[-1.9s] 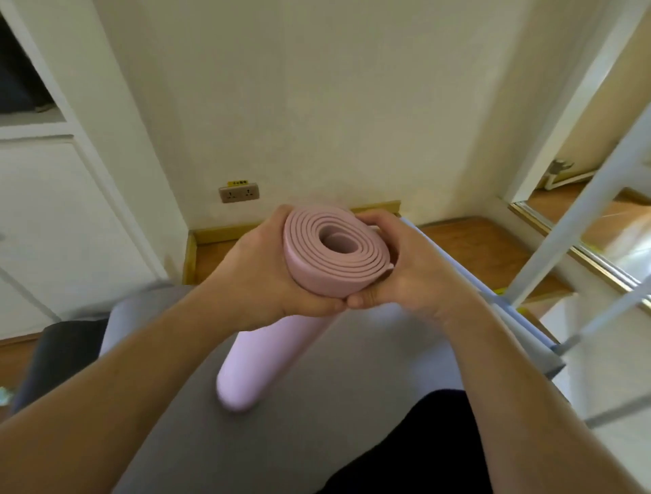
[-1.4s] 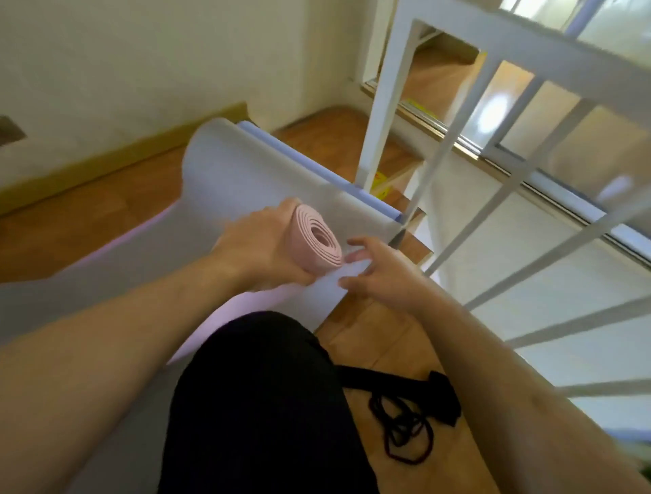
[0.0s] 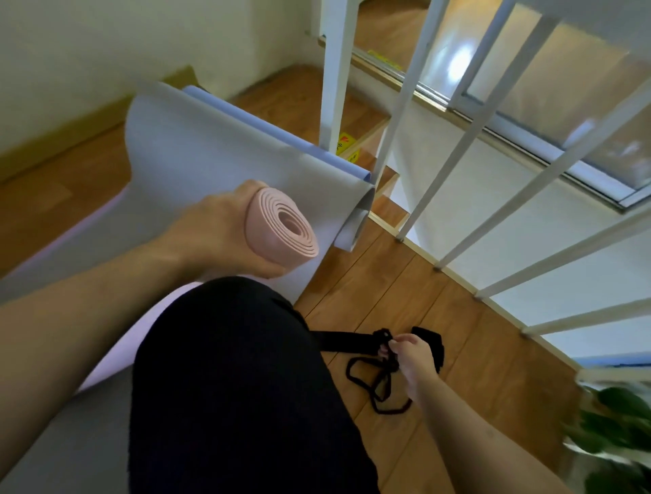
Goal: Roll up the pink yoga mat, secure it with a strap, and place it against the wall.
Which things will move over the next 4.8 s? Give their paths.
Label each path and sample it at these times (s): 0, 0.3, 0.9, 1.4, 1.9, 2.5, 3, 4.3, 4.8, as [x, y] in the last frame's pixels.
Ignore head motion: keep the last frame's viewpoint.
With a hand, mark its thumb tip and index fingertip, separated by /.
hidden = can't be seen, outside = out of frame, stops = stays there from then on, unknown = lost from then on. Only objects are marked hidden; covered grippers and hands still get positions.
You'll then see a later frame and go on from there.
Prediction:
pink yoga mat: [188, 290] [163, 299] outside hidden hidden hidden hidden outside outside
black elastic loop strap: [384, 342] [388, 328] hidden hidden hidden hidden hidden hidden hidden
left hand: [294, 272]/[281, 200] [276, 272]/[262, 194] [108, 253]/[41, 123] unknown
right hand: [395, 345]/[392, 343] [395, 334]/[393, 330] [238, 131]/[206, 124] unknown

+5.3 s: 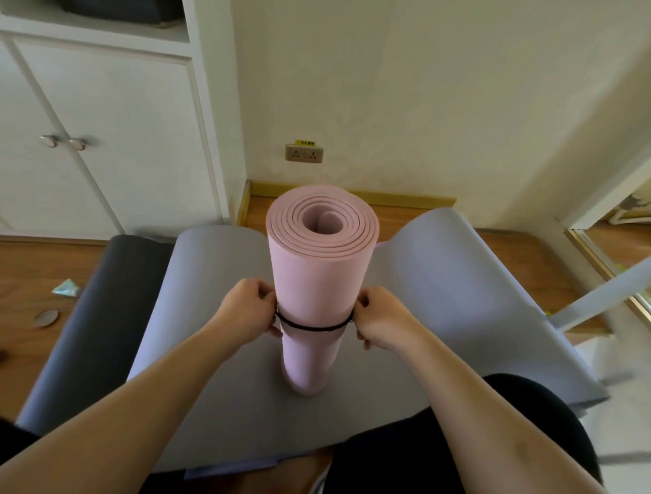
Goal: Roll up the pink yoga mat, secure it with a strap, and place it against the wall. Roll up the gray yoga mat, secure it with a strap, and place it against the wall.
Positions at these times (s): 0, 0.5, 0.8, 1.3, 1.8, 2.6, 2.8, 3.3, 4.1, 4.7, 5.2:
pink yoga mat: [315, 311] [336, 303] [334, 292] [315, 247] [295, 244] [287, 111] [284, 131] [266, 144] [260, 124] stops
black elastic loop strap: [314, 328] [328, 330] [326, 318] [330, 249] [303, 242] [290, 157] [282, 155] [266, 154] [266, 132] [257, 125] [257, 125]
left hand: [267, 296]/[282, 308] [287, 298]/[293, 289] [336, 335]/[313, 253] [300, 248]/[279, 189] [269, 222]/[237, 167] [263, 127]/[225, 39] [243, 120]/[237, 41] [245, 135]/[236, 94] [254, 132]/[244, 101] [246, 138]/[249, 113] [244, 165]/[251, 156]
right hand: [366, 307]/[359, 324] [378, 309]/[356, 299] [337, 309]/[349, 268] [352, 241]/[348, 260] [342, 253]/[345, 260] [229, 86]/[288, 1] [238, 96]/[287, 48] [251, 121]/[270, 97] [267, 111]/[276, 100] [260, 123]/[252, 96] [269, 158]/[262, 156]

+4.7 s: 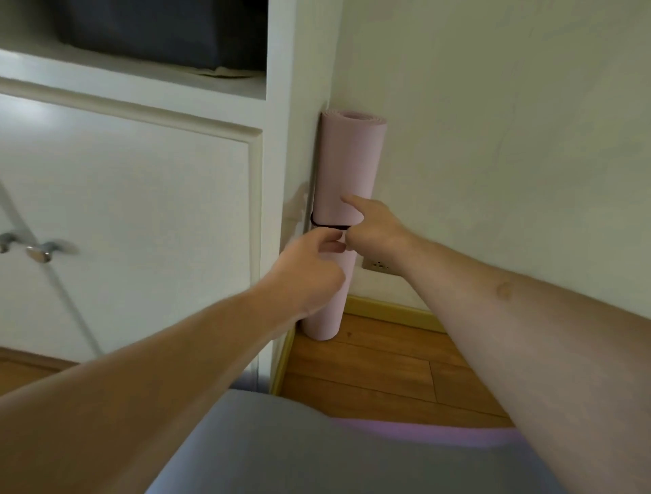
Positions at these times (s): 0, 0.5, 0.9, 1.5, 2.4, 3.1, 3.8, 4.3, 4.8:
gray yoga mat: [376, 469] [376, 469] [376, 469] outside hidden outside outside hidden hidden
left hand: [332, 273]/[343, 227] [320, 325]/[336, 308] outside outside unknown
right hand: [354, 238]/[345, 193] [362, 300]/[348, 296] outside unknown

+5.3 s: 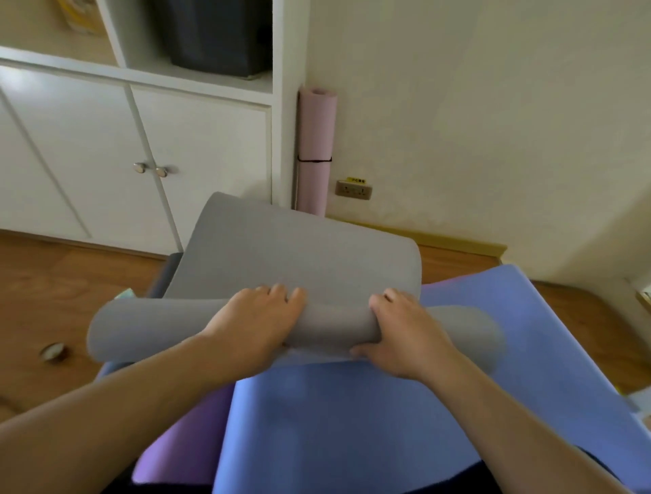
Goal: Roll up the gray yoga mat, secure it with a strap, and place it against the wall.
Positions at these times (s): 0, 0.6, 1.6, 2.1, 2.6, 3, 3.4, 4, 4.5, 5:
gray yoga mat: [310, 285] [297, 299] [299, 307] [298, 313] [297, 320] [302, 323] [299, 317] [299, 327] stops
left hand: [285, 340]/[293, 304] [288, 335]/[263, 323] [281, 335]/[252, 326] [280, 354]/[249, 344] [281, 369]/[249, 365] [272, 349]/[251, 351] [274, 349]/[252, 338] [274, 380]/[245, 372] [275, 378]/[264, 365] [274, 362]/[260, 358]
right hand: [350, 350]/[378, 323] [327, 335]/[357, 326] [337, 329]/[365, 328] [331, 356]/[369, 345] [333, 367]/[362, 357] [352, 343]/[367, 351] [343, 351]/[368, 342] [340, 374]/[358, 361] [346, 377]/[365, 365] [341, 365]/[361, 361]

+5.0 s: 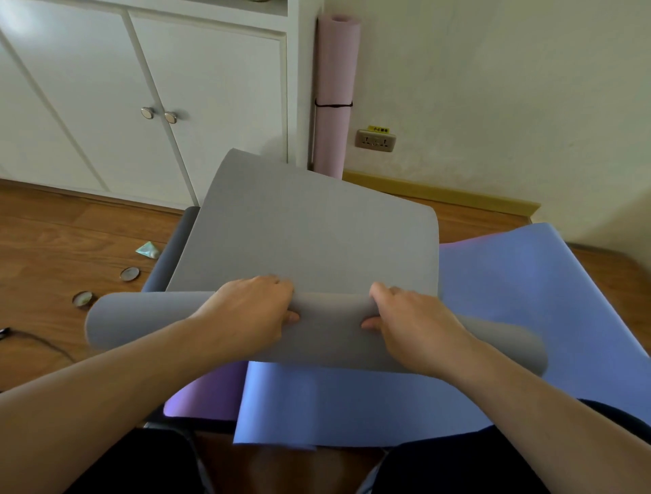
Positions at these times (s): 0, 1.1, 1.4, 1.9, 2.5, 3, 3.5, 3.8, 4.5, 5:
left hand: [294, 311]/[280, 307] [302, 312]/[288, 297] [307, 326]/[289, 309] [286, 356]/[283, 328] [288, 344]/[278, 314] [293, 318]/[280, 297] [291, 332]/[277, 303] [280, 338]/[279, 307] [289, 315]/[285, 293] [293, 335]/[283, 302]
right hand: [363, 316]/[384, 313] [362, 313]/[364, 301] [354, 331]/[372, 312] [357, 352]/[377, 329] [372, 335]/[377, 321] [364, 331]/[386, 319] [368, 325]/[382, 310] [366, 345]/[381, 316] [367, 328]/[373, 302] [363, 347]/[381, 317]

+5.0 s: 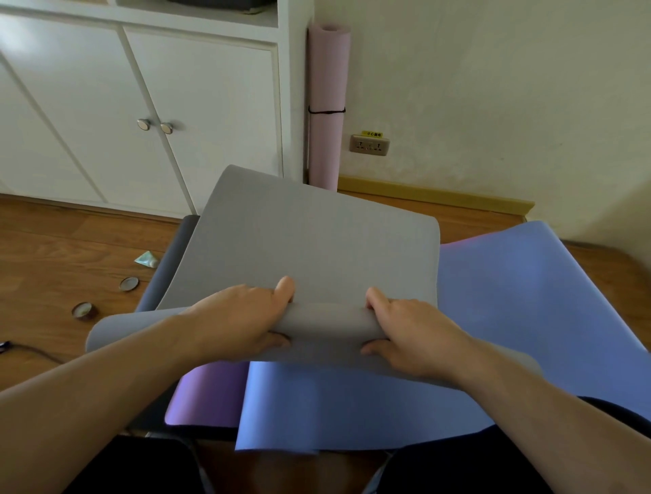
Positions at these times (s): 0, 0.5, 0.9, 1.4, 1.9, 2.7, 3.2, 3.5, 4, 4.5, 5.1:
gray yoga mat: [317, 285] [319, 287] [320, 284] [320, 284] [323, 287] [326, 288] [326, 289] [333, 288] stops
left hand: [290, 338]/[280, 306] [297, 321]/[285, 300] [292, 342]/[286, 305] [300, 320]/[290, 295] [304, 346]/[290, 306] [313, 331]/[299, 306] [297, 333]/[301, 310] [311, 344]/[311, 303] [301, 325]/[305, 304] [302, 333]/[307, 303] [306, 325]/[308, 301]
right hand: [360, 348]/[377, 318] [359, 331]/[364, 306] [356, 343]/[369, 312] [360, 326]/[365, 299] [350, 350]/[369, 310] [355, 337]/[364, 306] [353, 351]/[358, 307] [372, 340]/[368, 318] [369, 332]/[365, 311] [363, 332]/[360, 305] [363, 328]/[364, 303]

